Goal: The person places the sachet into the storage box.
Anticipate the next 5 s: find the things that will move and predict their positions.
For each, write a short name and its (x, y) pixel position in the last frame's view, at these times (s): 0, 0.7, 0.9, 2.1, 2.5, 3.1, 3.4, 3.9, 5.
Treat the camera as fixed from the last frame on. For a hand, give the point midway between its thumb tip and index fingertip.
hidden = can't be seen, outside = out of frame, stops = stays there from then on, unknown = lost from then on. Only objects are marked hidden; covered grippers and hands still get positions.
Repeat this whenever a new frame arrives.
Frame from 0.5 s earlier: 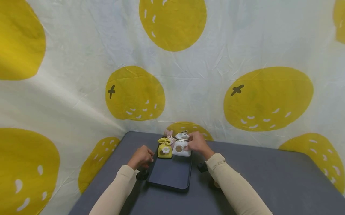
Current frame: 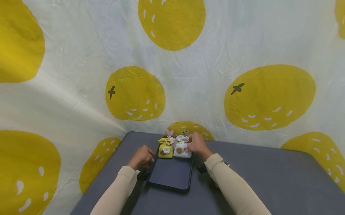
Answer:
brown sachet: hidden hidden hidden (221, 177) (221, 177) (222, 178) (223, 173) (222, 166) (209, 159)
right hand: (191, 148) (191, 150) (193, 150) (230, 179) (230, 182) (231, 182) (232, 177) (231, 170) (216, 161)

